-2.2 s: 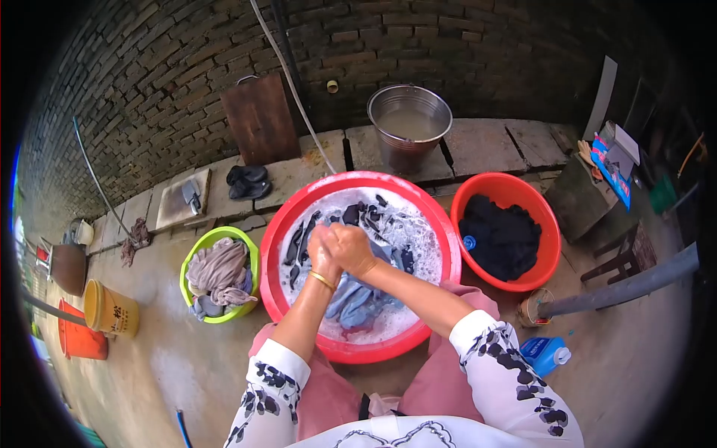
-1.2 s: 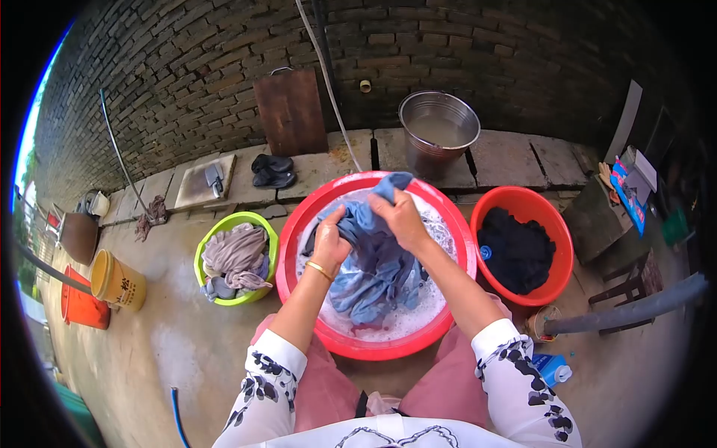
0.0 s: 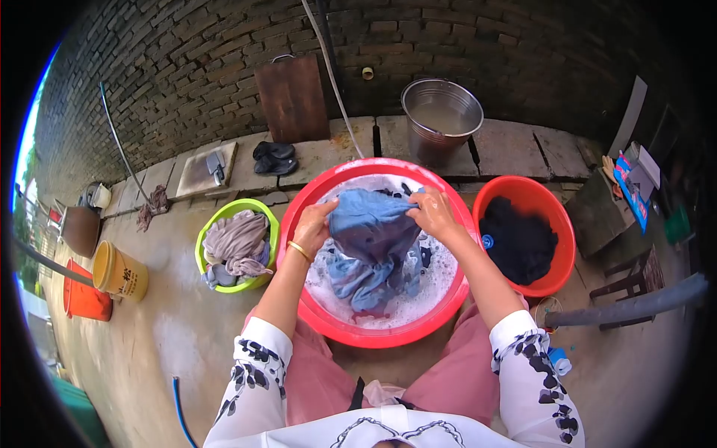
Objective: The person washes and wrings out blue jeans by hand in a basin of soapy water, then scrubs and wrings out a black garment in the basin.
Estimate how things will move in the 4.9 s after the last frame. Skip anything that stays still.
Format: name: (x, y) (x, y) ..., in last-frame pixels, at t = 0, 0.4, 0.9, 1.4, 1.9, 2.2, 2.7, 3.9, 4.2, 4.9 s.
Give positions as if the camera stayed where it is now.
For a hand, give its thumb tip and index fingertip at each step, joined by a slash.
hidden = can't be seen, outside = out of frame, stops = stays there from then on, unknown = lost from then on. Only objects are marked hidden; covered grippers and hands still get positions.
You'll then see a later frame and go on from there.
blue jeans: (372, 244) (380, 231) (386, 262) (385, 254) (368, 259) (378, 259) (365, 240) (380, 272) (390, 258) (391, 225)
left hand: (335, 199)/(343, 201) (350, 187)/(349, 190) (368, 199)/(373, 200) (366, 192)/(369, 204) (333, 186)/(337, 200) (387, 225)/(385, 212) (322, 170)/(348, 176) (354, 191)/(359, 203) (376, 196)/(387, 198) (366, 174)/(382, 174)
right hand: (412, 219)/(412, 203) (419, 171)/(426, 173) (371, 183)/(375, 193) (382, 197)/(385, 202) (371, 229)/(378, 228) (367, 211)/(370, 204) (384, 202)/(379, 187) (343, 211)/(352, 218) (378, 180)/(386, 191) (425, 155)/(420, 162)

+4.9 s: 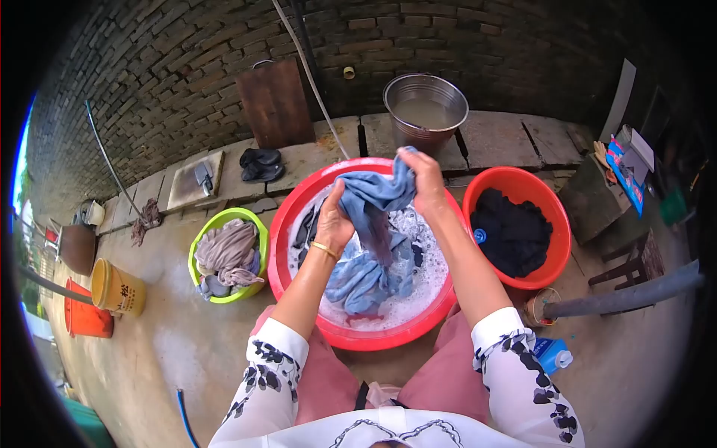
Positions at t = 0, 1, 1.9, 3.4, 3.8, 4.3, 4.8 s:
blue jeans: (372, 230) (361, 254) (336, 280) (354, 288) (371, 280) (367, 286) (350, 281)
left hand: (342, 179)/(359, 177) (368, 232)/(365, 220) (322, 265)/(345, 257) (371, 306)/(362, 276) (372, 284)/(373, 272) (336, 277)/(370, 271) (359, 294)/(371, 288)
right hand: (402, 154)/(398, 162) (365, 209)/(356, 175) (348, 256)/(346, 270) (382, 259)/(387, 270) (371, 307)/(380, 291) (400, 281)/(396, 273) (358, 281)/(373, 292)

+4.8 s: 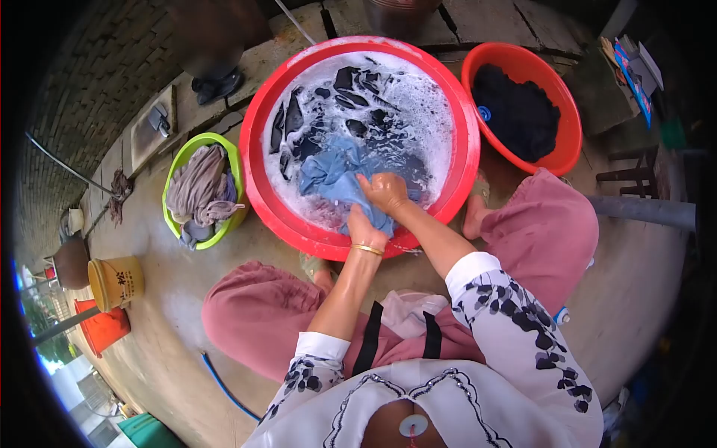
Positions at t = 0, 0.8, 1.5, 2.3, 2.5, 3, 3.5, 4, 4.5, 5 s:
blue jeans: (345, 181) (362, 187) (359, 188) (377, 206) (363, 196) (351, 179) (350, 196) (361, 167) (374, 179) (349, 173)
left hand: (358, 195)/(372, 185) (352, 196)/(373, 192) (340, 211)/(349, 200) (364, 229)/(360, 222) (349, 214)/(353, 202) (355, 215)/(367, 207) (343, 230)/(333, 220) (357, 174)/(365, 172) (367, 159)/(362, 166) (356, 160)/(363, 161)
right hand: (355, 179)/(375, 190) (388, 172)/(384, 167) (341, 224)/(356, 228) (423, 205)/(428, 190) (397, 191)/(390, 183) (359, 195)/(366, 198) (399, 182)/(387, 173) (344, 198)/(352, 189) (401, 143)/(417, 140) (375, 176)/(371, 162)

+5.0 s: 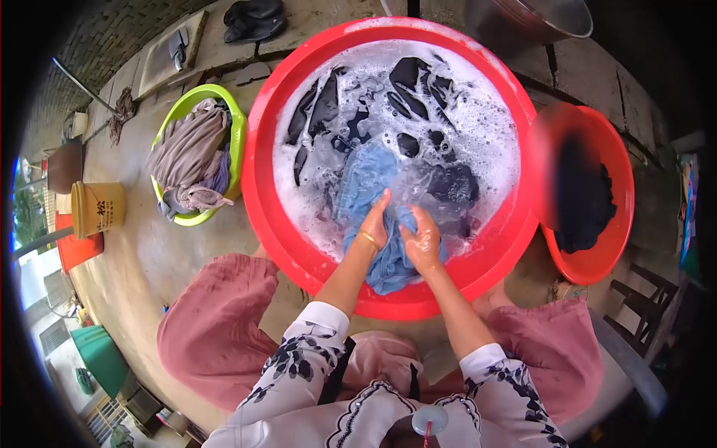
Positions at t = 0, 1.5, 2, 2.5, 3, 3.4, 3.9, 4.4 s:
blue jeans: (375, 207) (388, 216) (400, 172) (393, 147) (419, 165) (411, 162) (407, 170) (429, 211)
left hand: (389, 193)/(398, 192) (364, 188)/(391, 193) (340, 116)/(320, 84) (344, 205)/(337, 190) (380, 187)/(365, 169) (364, 186)/(365, 181) (378, 207)/(392, 202) (359, 225)/(365, 218)
right hand: (405, 226)/(409, 207) (349, 254)/(362, 242) (483, 110)/(510, 94) (372, 244)/(384, 251) (468, 188)/(498, 178) (447, 197)/(460, 190) (356, 255)/(367, 243) (480, 203)/(481, 189)

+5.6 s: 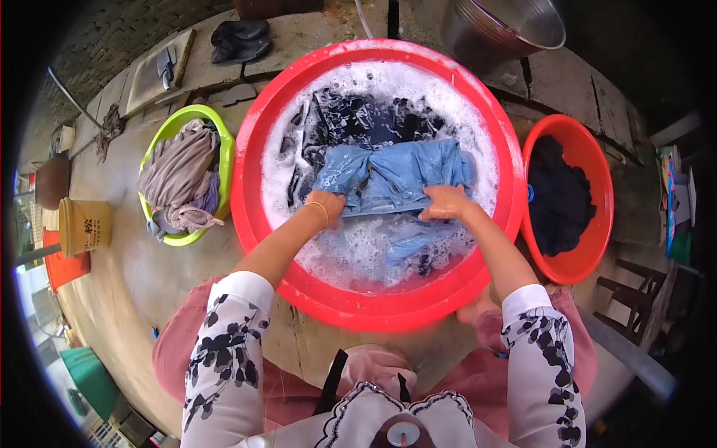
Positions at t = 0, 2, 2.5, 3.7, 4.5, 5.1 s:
blue jeans: (394, 179) hidden (382, 260) (480, 352) (339, 355) (364, 235)
left hand: (337, 221)/(338, 203) (259, 302)/(267, 282) (265, 296)/(266, 278) (281, 239)/(290, 211) (338, 363)/(341, 298) (229, 290)/(220, 263)

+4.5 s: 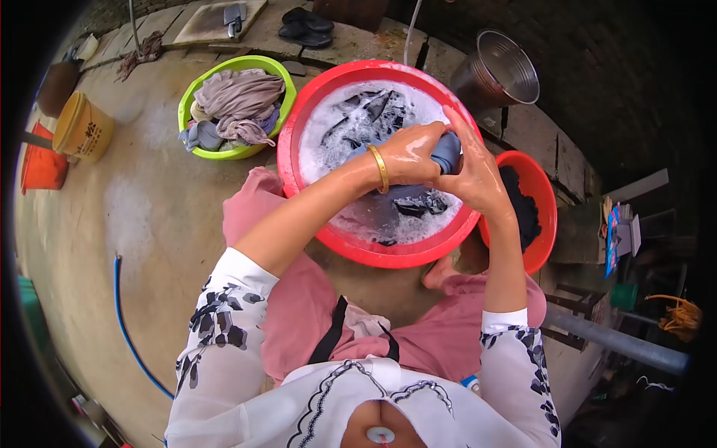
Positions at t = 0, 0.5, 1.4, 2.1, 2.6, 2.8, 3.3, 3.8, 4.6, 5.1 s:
blue jeans: (437, 157) (378, 186) (401, 234) (457, 184) (430, 158) (431, 161) (430, 194) (433, 213) (364, 225) (386, 232)
left hand: (429, 170)/(434, 141) (360, 135)/(361, 120) (389, 204)/(415, 206) (445, 158)/(448, 158) (444, 150)/(452, 157) (439, 142)/(452, 159) (408, 159)/(437, 165) (424, 229)/(431, 244) (385, 196)/(399, 210) (409, 197)/(419, 204)
right hand: (430, 178)/(446, 113) (409, 218)/(407, 210) (435, 285)/(427, 266) (511, 186)/(506, 179) (424, 166)/(407, 170) (422, 164)/(400, 173) (416, 208)/(400, 196) (452, 184)/(442, 180) (403, 227)/(414, 214) (463, 225)/(440, 218)

